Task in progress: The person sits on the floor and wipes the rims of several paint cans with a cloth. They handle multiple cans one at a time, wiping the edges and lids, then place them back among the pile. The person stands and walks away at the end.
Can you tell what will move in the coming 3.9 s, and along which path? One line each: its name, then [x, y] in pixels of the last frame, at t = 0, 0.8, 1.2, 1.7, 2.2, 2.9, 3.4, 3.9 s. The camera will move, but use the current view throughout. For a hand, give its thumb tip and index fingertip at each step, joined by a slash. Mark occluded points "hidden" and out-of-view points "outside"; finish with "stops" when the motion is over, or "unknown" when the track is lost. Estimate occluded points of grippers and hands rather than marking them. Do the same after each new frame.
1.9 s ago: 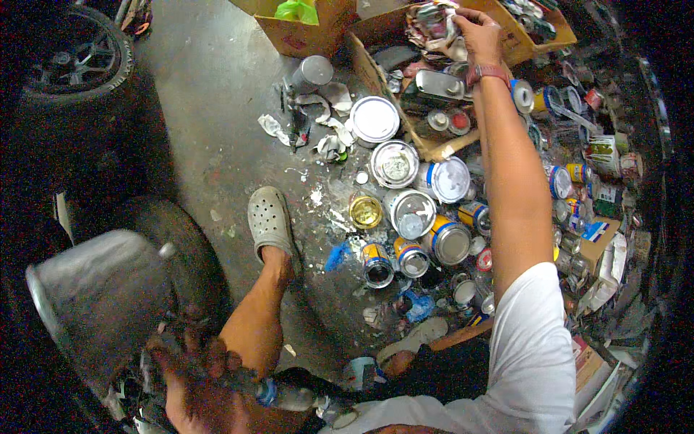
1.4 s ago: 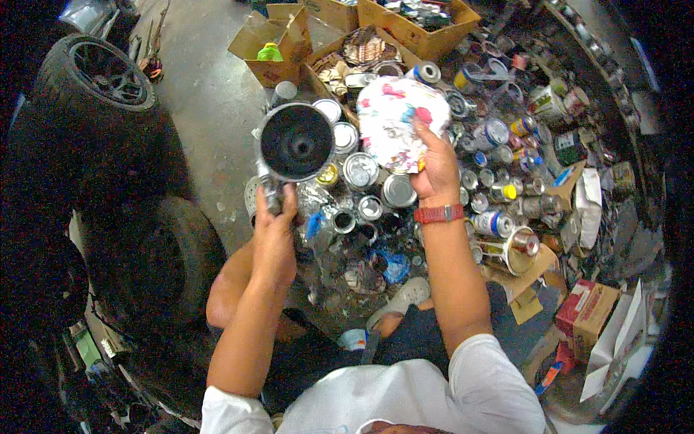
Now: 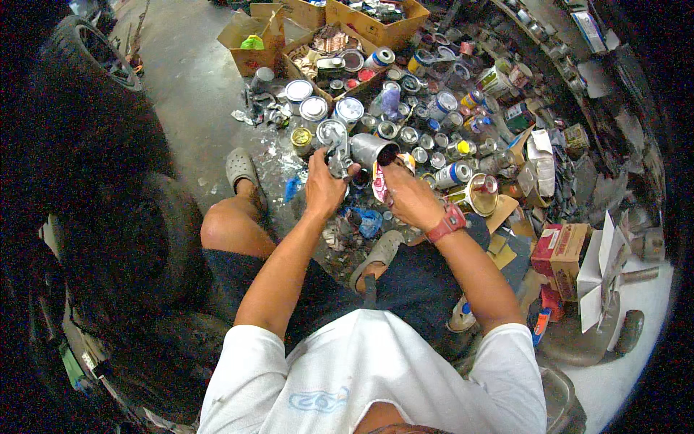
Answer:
metal paint spray gun with cup: [361, 152] [363, 156] [366, 148] [371, 154] [364, 167] [397, 193] [370, 131] [370, 123]
white and pink patterned cloth: [387, 179] [402, 176] [430, 151] [411, 158] [389, 178] [417, 183] [391, 149] [391, 138]
left hand: [358, 166]/[326, 149] [361, 164]/[329, 148] [356, 156]/[334, 156] [361, 160]/[336, 155] [374, 182]/[348, 159] [383, 197]/[369, 173] [366, 150]/[370, 156] [370, 146]/[376, 167]
right hand: [376, 191]/[379, 172] [413, 189]/[398, 171] [433, 148]/[424, 139] [419, 142]/[408, 140] [397, 186]/[385, 177] [402, 164]/[397, 183] [387, 151]/[402, 125] [376, 137]/[393, 105]

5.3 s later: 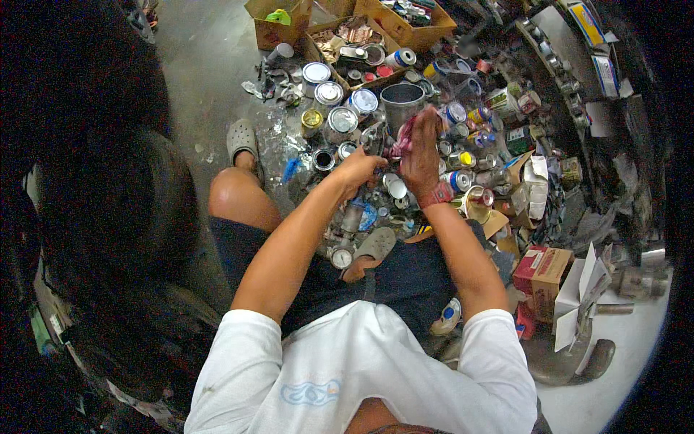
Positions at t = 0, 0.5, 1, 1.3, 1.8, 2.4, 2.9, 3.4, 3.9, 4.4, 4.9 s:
metal paint spray gun with cup: [395, 115] [401, 143] [339, 100] [313, 126] [324, 185] [316, 190] [311, 185] [342, 200] [339, 195] [299, 172] [300, 176]
white and pink patterned cloth: [408, 137] [412, 154] [416, 172] [396, 163] [381, 155] [387, 167] [383, 163] [384, 178] [383, 176] [383, 184] [379, 201]
left hand: [385, 160]/[384, 156] [371, 157]/[365, 135] [340, 118]/[342, 132] [318, 135]/[315, 136] [319, 160]/[320, 164] [313, 162]/[312, 172] [306, 158]/[313, 168] [342, 182]/[338, 177] [321, 181]/[319, 169] [307, 181]/[308, 175] [310, 183]/[311, 178]
right hand: [409, 142]/[405, 119] [428, 145]/[415, 135] [444, 155]/[419, 146] [422, 146]/[400, 140] [391, 147]/[373, 159] [403, 149]/[381, 153] [392, 152]/[374, 160] [384, 156]/[374, 178] [387, 167]/[380, 176] [383, 163]/[372, 165] [370, 196]/[368, 193]

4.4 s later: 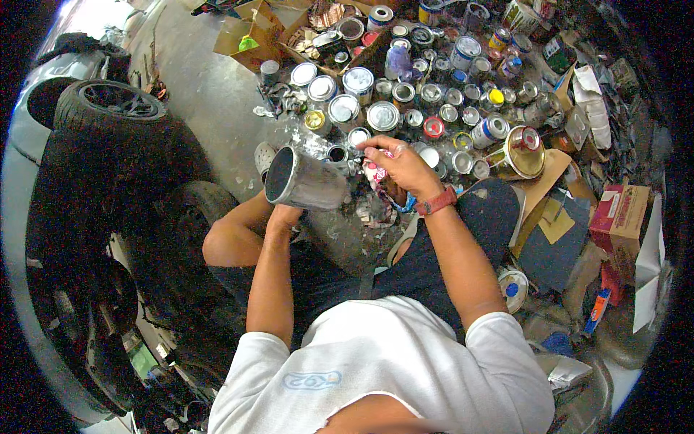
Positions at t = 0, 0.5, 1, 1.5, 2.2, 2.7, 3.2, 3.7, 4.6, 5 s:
metal paint spray gun with cup: [305, 182] [302, 188] [304, 199] [317, 188] [301, 181] [302, 179] [310, 172] [354, 161] [308, 137] [292, 130]
white and pink patterned cloth: [376, 173] [370, 194] [377, 215] [368, 204] [367, 183] [368, 179] [389, 147] [440, 128] hidden hidden
rectangular blue and yellow Prime tin: hidden hidden hidden hidden hidden hidden hidden hidden [504, 207] [483, 203]
left hand: [314, 189]/[316, 181] [312, 191]/[316, 185] [309, 194]/[314, 190] [316, 194]/[320, 191] [311, 185]/[313, 177] [311, 185]/[313, 179] [312, 177]/[317, 178] [331, 169]/[318, 165] [291, 148]/[283, 142] [285, 148]/[301, 156]
right hand: [365, 152]/[359, 156] [353, 194]/[359, 188] [354, 208]/[359, 215] [361, 201]/[364, 191] [350, 186]/[352, 168] [354, 174]/[356, 173] [377, 146]/[383, 137] [426, 129]/[427, 109] [480, 217]/[512, 235] [457, 223]/[469, 217]

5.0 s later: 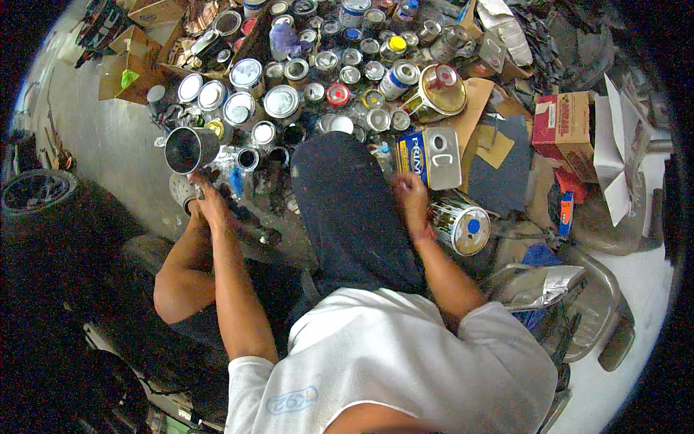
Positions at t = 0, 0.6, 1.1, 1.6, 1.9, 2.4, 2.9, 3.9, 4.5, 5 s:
metal paint spray gun with cup: [193, 153] [209, 152] [222, 147] [266, 107] [271, 103] [269, 106] [279, 105] [245, 124] [239, 131] [236, 169]
round white and blue can with spout: [399, 79] [397, 78] [401, 72] [349, 48] [299, 73] [296, 81] [306, 79] [405, 66] [398, 79] [398, 80]
left hand: [192, 175]/[212, 174] [207, 171]/[222, 170] [221, 165]/[223, 169] [256, 133]/[255, 142] [264, 129]/[255, 141] [264, 128]/[250, 141] [269, 128]/[255, 139] [241, 144]/[234, 161] [233, 146]/[236, 164] [235, 182]/[233, 176]
right hand: [394, 181]/[403, 171] [393, 85]/[417, 62] [387, 75]/[418, 64] [356, 69]/[348, 20] [327, 93]/[305, 53] [323, 93]/[295, 60] [332, 95]/[303, 62] [395, 69]/[423, 48] [389, 84]/[418, 66] [354, 61]/[356, 48]

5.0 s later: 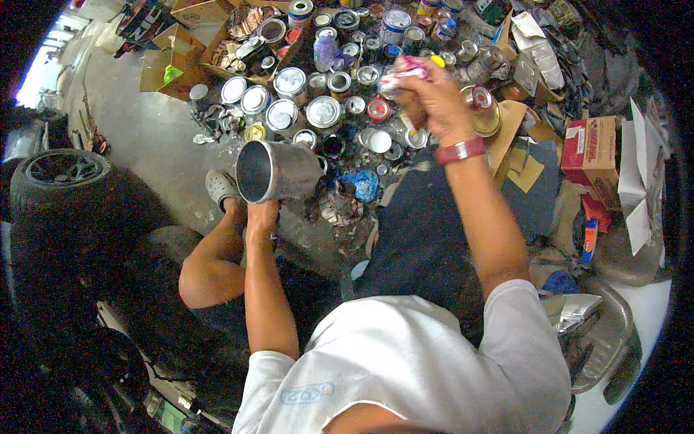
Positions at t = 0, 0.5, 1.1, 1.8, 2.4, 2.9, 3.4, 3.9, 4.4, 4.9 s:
metal paint spray gun with cup: [275, 173] [273, 202] [281, 204] [277, 198] [286, 210] [302, 205] [322, 185] [339, 180] [343, 201] [345, 216]
white and pink patterned cloth: [404, 76] [336, 188] [339, 191] [328, 161] [325, 164] [318, 166] [331, 154] [420, 140] [379, 143] [378, 144]
left hand: [274, 185]/[272, 180] [268, 215]/[266, 205] [282, 204]/[275, 192] [283, 205]/[278, 193] [289, 203]/[283, 190] [299, 204]/[294, 192] [315, 198]/[312, 190] [330, 189]/[321, 190] [334, 215]/[322, 214] [338, 228]/[324, 221]
right hand: [397, 79]/[399, 67] [345, 147]/[328, 152] [356, 134]/[332, 158] [338, 136]/[321, 134] [330, 142]/[319, 147] [316, 159]/[319, 167] [345, 143]/[341, 150] [438, 130]/[433, 128] [377, 148]/[382, 135] [377, 149]/[380, 142]

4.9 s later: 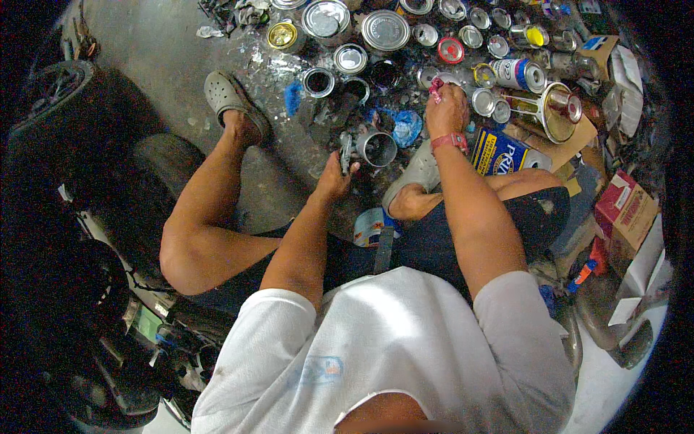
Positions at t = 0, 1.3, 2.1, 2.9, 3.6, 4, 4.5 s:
metal paint spray gun with cup: [368, 150] [385, 195] stops
white and pink patterned cloth: [437, 89] [330, 124] [368, 123] [355, 146] [376, 128] [384, 122] [383, 143]
round metal spray cup lid: hidden [299, 101] [326, 116] [320, 115] [351, 88] [356, 92] [350, 108]
left hand: [358, 165]/[344, 152] [298, 153]/[301, 64] [311, 131]/[321, 70] [299, 83]/[326, 71] [374, 112]/[354, 68] [376, 139]/[330, 64] [382, 156]/[356, 79]
right hand: [434, 94]/[441, 88] [347, 163]/[335, 127] [373, 145]/[373, 105] [367, 131]/[371, 111] [381, 105]/[373, 104] [393, 95]/[373, 96] [388, 100]/[363, 105]

